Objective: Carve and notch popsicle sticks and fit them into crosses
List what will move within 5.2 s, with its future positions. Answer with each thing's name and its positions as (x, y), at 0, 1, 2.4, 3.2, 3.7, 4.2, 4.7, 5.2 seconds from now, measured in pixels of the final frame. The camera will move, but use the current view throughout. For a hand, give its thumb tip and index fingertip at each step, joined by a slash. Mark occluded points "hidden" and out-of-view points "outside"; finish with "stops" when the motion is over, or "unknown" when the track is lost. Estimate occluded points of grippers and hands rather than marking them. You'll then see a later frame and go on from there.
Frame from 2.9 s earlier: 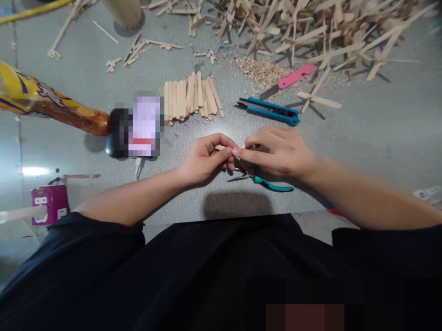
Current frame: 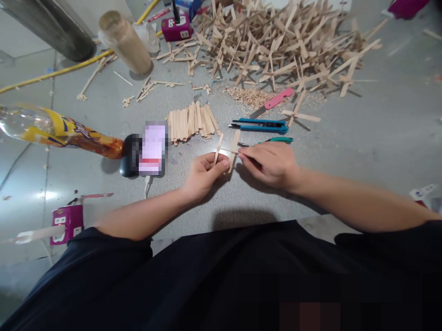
wooden popsicle stick cross: (229, 153) (230, 151) (226, 166) (244, 168) (244, 170) (241, 172) (239, 172) (236, 172)
left hand: (236, 160)/(226, 169) (231, 157)/(221, 167) (227, 157)/(218, 166) (229, 169)/(235, 174) (230, 171)/(233, 177) (234, 176)/(238, 171) (230, 172)/(232, 175) (232, 172)/(230, 175)
right hand: (239, 159)/(236, 159) (241, 158)/(233, 156) (228, 172)/(239, 183) (249, 166)/(255, 183) (246, 168)/(258, 185) (245, 172)/(257, 187) (243, 173)/(255, 188) (237, 173)/(249, 188)

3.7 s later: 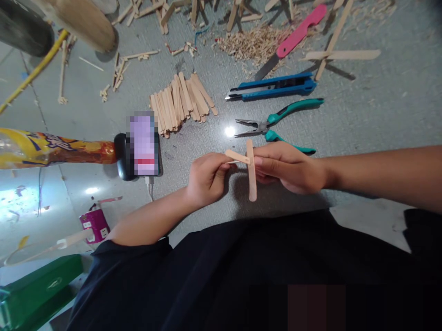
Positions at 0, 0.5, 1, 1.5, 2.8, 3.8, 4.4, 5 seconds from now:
wooden popsicle stick cross: (249, 162) (245, 165) (243, 165) (238, 166) (234, 160) (236, 148) stops
left hand: (231, 164)/(237, 170) (237, 171)/(243, 161) (231, 166)/(235, 167) (234, 166)/(232, 170) (230, 160)/(227, 164) (226, 153)/(229, 160) (225, 153)/(227, 161) (226, 157)/(226, 162)
right hand: (250, 163)/(269, 179) (249, 168)/(269, 181) (247, 170)/(266, 183) (237, 171)/(258, 182) (229, 163)/(256, 178) (229, 152)/(262, 167) (226, 151)/(262, 166) (230, 151)/(261, 167)

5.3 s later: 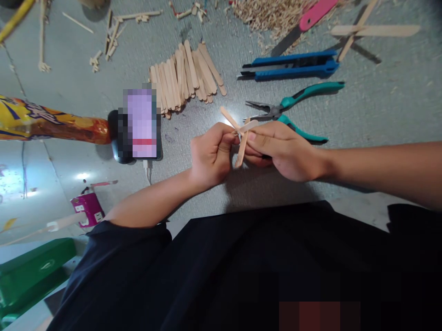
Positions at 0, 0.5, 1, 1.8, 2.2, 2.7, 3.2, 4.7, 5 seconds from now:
left hand: (236, 133)/(236, 146) (237, 139)/(237, 145) (236, 141)/(243, 143) (236, 139)/(238, 140) (238, 138)/(237, 142) (239, 136)/(237, 143) (235, 138)/(237, 151) (240, 151)/(242, 156) (235, 134)/(242, 150)
right hand: (241, 135)/(269, 154) (236, 136)/(267, 155) (236, 137)/(255, 167) (236, 132)/(259, 159) (239, 130)/(263, 155) (236, 135)/(264, 157) (237, 136)/(248, 138) (242, 139)/(258, 141) (233, 134)/(257, 139)

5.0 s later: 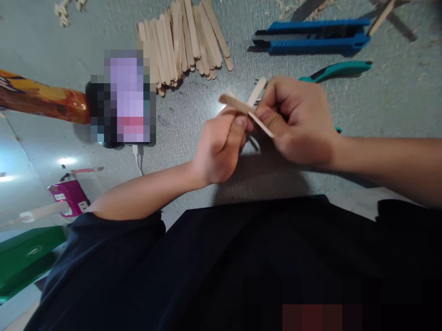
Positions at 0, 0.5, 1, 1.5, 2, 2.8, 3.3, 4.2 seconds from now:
wooden popsicle stick cross: (250, 111) (242, 104) (246, 112) (248, 116) (260, 116) (251, 109) (247, 117) (245, 118)
left hand: (246, 115)/(248, 138) (243, 95)/(242, 129) (258, 110)/(242, 141) (259, 117)/(238, 143) (263, 131)/(247, 145) (256, 117)/(238, 132) (252, 114)/(235, 132) (250, 107)/(235, 128)
right hand: (240, 117)/(266, 125) (240, 107)/(257, 118) (241, 128)/(261, 128) (240, 128)/(261, 130) (244, 133)/(263, 131) (250, 142)/(254, 125) unknown

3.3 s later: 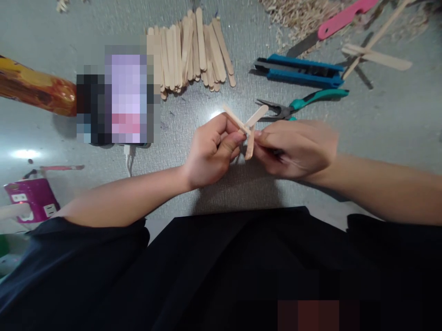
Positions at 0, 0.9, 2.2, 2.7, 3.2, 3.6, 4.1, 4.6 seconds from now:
wooden popsicle stick cross: (249, 131) (245, 131) (234, 120) (238, 125) (240, 130) (239, 139) (238, 136) (239, 141)
blue utility knife: (300, 71) (300, 71) (322, 67) (284, 127) (279, 128) (277, 136) (274, 133) (276, 138)
left hand: (256, 129)/(235, 142) (253, 122)/(235, 139) (248, 112)/(226, 133) (247, 116)/(234, 139) (242, 116)/(237, 143) (253, 130)/(241, 152) (242, 132)/(233, 148) (248, 149)/(234, 154)

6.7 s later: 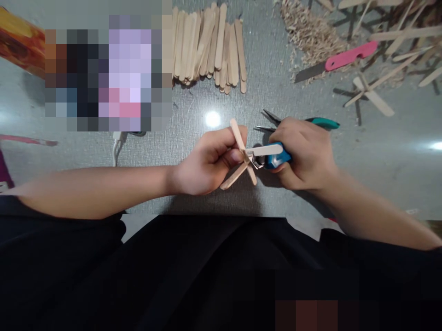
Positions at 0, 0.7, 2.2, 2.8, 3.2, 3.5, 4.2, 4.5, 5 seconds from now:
wooden popsicle stick cross: (246, 155) (249, 160) (249, 155) (251, 141) (255, 157) (260, 160) (263, 159) (261, 160) (257, 150)
blue utility knife: (276, 157) (279, 158) (296, 157) (305, 101) (320, 103) stops
left hand: (255, 167)/(238, 167) (264, 179)/(230, 165) (253, 161)/(236, 163) (253, 156)/(237, 152) (253, 168)/(247, 164) (256, 176)/(244, 168) (258, 170)/(239, 162) (260, 170)/(241, 166) (254, 150)/(234, 158)
right hand: (270, 167)/(268, 151) (275, 170)/(268, 154) (295, 166)/(279, 149) (293, 110)/(304, 89) (261, 176)/(253, 187) (260, 185)/(261, 185) (275, 188)/(273, 186) (270, 187)/(269, 188) (259, 155)/(257, 142)

